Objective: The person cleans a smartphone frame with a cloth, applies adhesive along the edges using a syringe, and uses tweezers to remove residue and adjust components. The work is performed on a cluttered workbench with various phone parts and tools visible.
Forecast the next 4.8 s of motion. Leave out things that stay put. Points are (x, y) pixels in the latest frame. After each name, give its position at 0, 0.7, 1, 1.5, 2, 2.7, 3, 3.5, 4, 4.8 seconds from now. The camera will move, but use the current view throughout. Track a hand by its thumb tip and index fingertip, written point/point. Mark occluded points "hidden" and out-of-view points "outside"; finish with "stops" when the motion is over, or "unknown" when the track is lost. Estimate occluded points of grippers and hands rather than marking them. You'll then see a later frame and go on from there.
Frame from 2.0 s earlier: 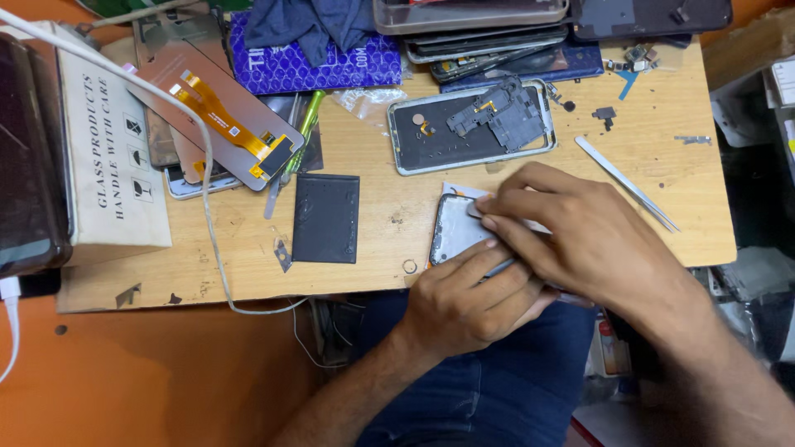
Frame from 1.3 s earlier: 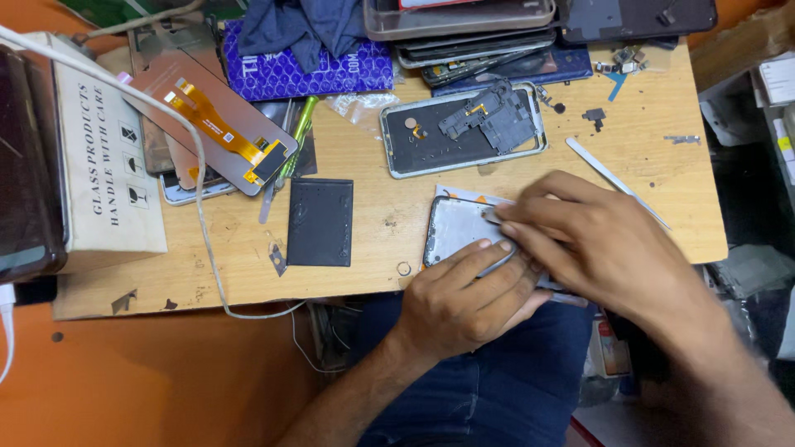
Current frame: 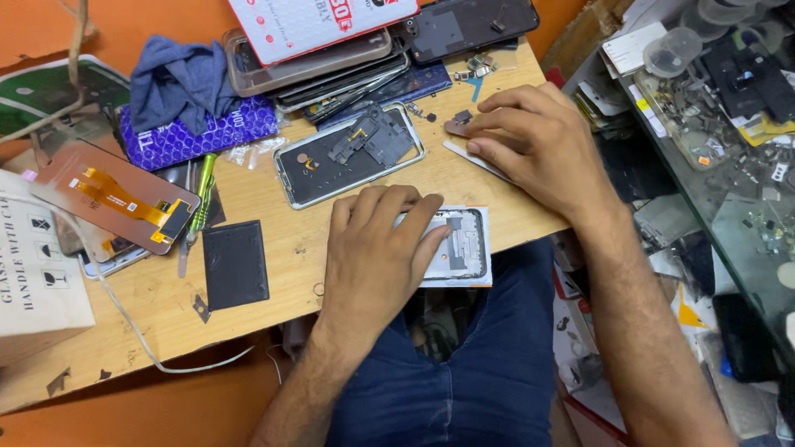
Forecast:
silver phone frame with black rim: (435, 246) (407, 250) (407, 250) (407, 250) (407, 250) (407, 250) (407, 250) (430, 249) (428, 251) (422, 250)
flat metal pry blade: (472, 129) (490, 143) stops
small blue-grey cleaning cloth: hidden hidden hidden hidden hidden (574, 415) (574, 300) (498, 216) (464, 222) (470, 217)
left hand: (444, 235)/(434, 208) (457, 302)/(449, 306) (478, 345)/(485, 310) (433, 330)/(433, 308) (434, 331)/(435, 313) (561, 405)/(549, 381) (468, 324)/(457, 305) (457, 293)/(422, 213) (456, 293)/(422, 212) (456, 294)/(405, 208)
right hand: (475, 145)/(477, 127) (585, 314)/(574, 316) (497, 334)/(484, 320) (776, 419)/outside outside (616, 416)/(591, 403) (581, 266)/(567, 253) (475, 225)/(478, 209) (460, 234)/(457, 209) (446, 227)/(452, 208)

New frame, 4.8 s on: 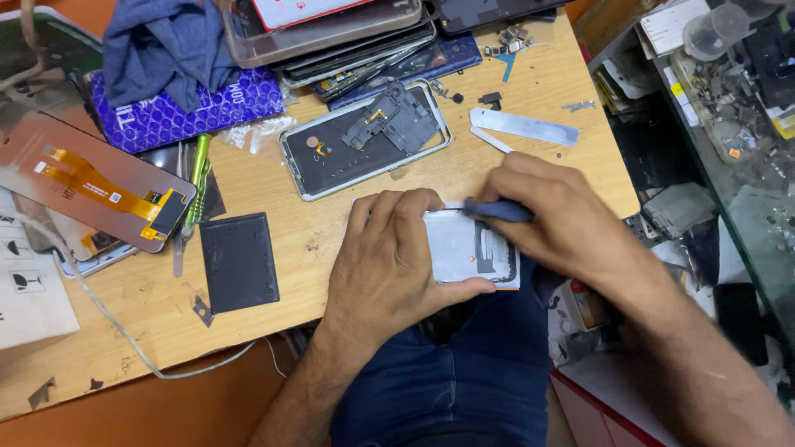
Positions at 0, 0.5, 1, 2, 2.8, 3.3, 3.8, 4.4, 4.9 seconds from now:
silver phone frame with black rim: (447, 246) (447, 245) (426, 244) (400, 256) (421, 250) (423, 253) (423, 257) (441, 247) (454, 240)
white and orange paper card: (452, 246) (452, 246) (432, 244) (408, 258) (424, 249) (425, 255) (427, 257) (444, 248) (450, 243)
small blue-grey cleaning cloth: (502, 211) (525, 215) (456, 207) (385, 214) (420, 199) (403, 203) (390, 195) (534, 307) (548, 258)
left hand: (481, 293)/(430, 200) (493, 301)/(436, 183) (419, 303)/(372, 206) (420, 301)/(342, 180) (416, 298)/(340, 185) (415, 297)/(348, 203) (416, 296)/(343, 200) (377, 208)/(364, 205) (356, 277)/(366, 246)
right hand: (474, 221)/(483, 201) (519, 231)/(517, 209) (446, 219)/(439, 200) (391, 224)/(376, 201) (396, 209)/(386, 184) (386, 213)/(379, 190) (382, 204)/(381, 184) (497, 297)/(521, 262) (522, 217)/(533, 199)

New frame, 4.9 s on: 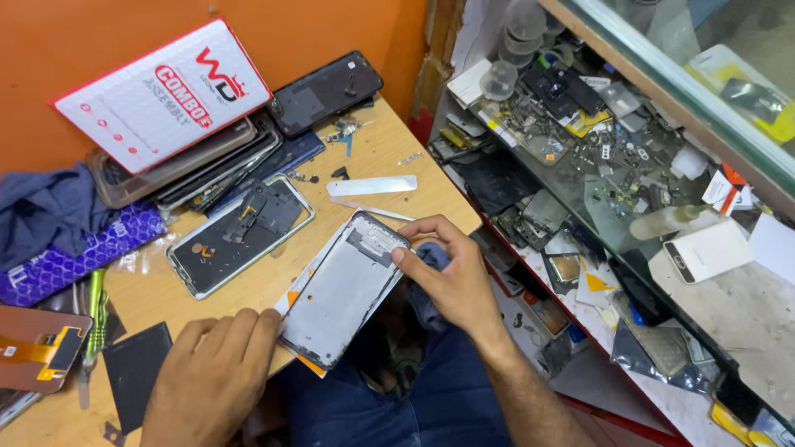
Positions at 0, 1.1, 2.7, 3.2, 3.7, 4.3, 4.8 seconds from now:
silver phone frame with black rim: (343, 289) (304, 312) (309, 305) stops
white and orange paper card: (340, 293) (320, 315) (312, 299) stops
small blue-grey cleaning cloth: (429, 279) (464, 231) hidden (302, 374) (292, 361) (303, 364) (304, 362)
small needle-tip squeeze bottle: (665, 221) (665, 221) (665, 221) (665, 221) (528, 242) (268, 281) (252, 286)
left hand: (266, 350)/(269, 319) (337, 346)/(336, 326) (312, 380)/(317, 379) (308, 336)/(300, 320) (304, 349)/(294, 329) stops
right hand: (394, 253)/(402, 236) (396, 250)/(386, 225) (624, 358)/(644, 357) (685, 300)/(746, 297) (545, 258)/(584, 224) (320, 279)/(286, 259) (307, 277)/(271, 265)

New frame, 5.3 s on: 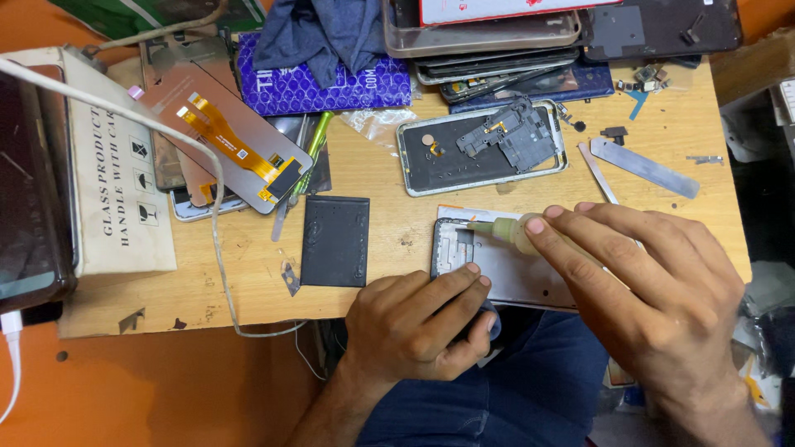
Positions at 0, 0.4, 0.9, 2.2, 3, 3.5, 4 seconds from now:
small needle-tip squeeze bottle: (523, 233) (526, 233) (557, 238) (676, 262) (728, 281) (729, 285) (723, 297)
left hand: (484, 313)/(481, 284) (481, 315)/(480, 284) (480, 316)/(482, 282) (472, 314)/(477, 285) stops
right hand: (561, 253)/(536, 220) (567, 249)/(540, 219) (601, 255)/(574, 222) (688, 283)/(689, 253) (718, 285)/(740, 268) (723, 291)/(745, 274) (727, 304)/(743, 285)

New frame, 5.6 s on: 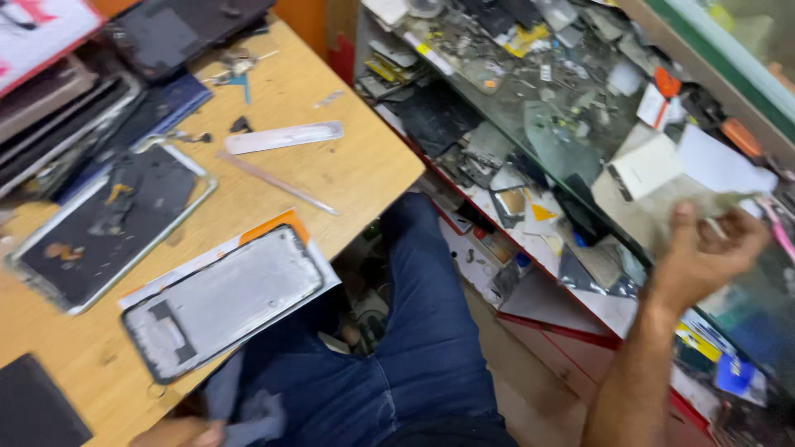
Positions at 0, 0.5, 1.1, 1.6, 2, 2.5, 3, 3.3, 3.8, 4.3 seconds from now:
silver phone frame with black rim: (224, 302) (224, 302) (224, 302) (218, 291) (210, 290) (207, 294) stops
small blue-grey cleaning cloth: (242, 407) (351, 355) (398, 322) (270, 231) hidden hidden hidden hidden hidden hidden
left hand: (260, 415)/(258, 399) (383, 391)/(372, 377) (364, 356)/(338, 330) (292, 305)/(262, 287) stops
right hand: (676, 211)/(720, 205) (550, 298)/(545, 243) (436, 281)/(425, 282) (277, 243)/(257, 224) (267, 248)/(238, 239) (258, 246)/(238, 239) (265, 244)/(246, 237) (259, 246)/(245, 239) (245, 249)/(230, 241) (252, 247)/(239, 239)

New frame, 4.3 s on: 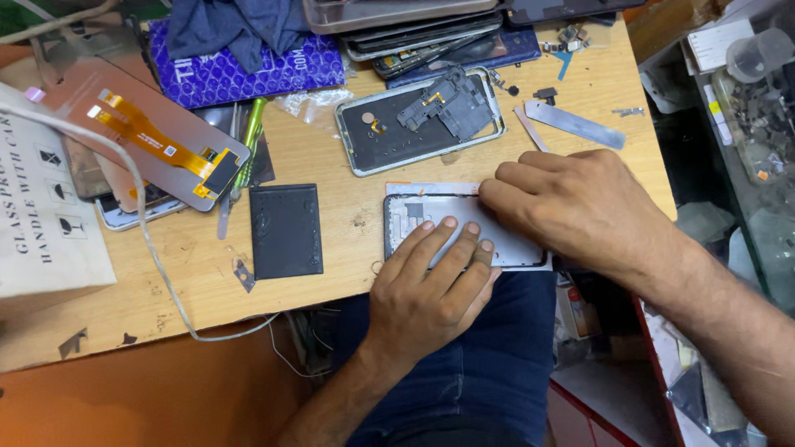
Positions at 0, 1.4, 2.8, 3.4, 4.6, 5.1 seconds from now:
silver phone frame with black rim: (465, 232) (466, 237) (468, 238) (444, 240) (433, 214) (466, 227)
small blue-grey cleaning cloth: hidden (598, 176) (593, 178) (561, 180) (591, 238) (582, 367)
left hand: (493, 271)/(483, 246) (493, 271)/(482, 246) (494, 272)/(484, 246) (480, 261)/(493, 242) (458, 247)/(468, 217) (571, 336)/(563, 324)
right hand: (502, 209)/(497, 196) (473, 203)/(474, 190) (467, 204)/(468, 194) (434, 221)/(424, 204) (571, 254)/(583, 228) (596, 365)/(585, 351)

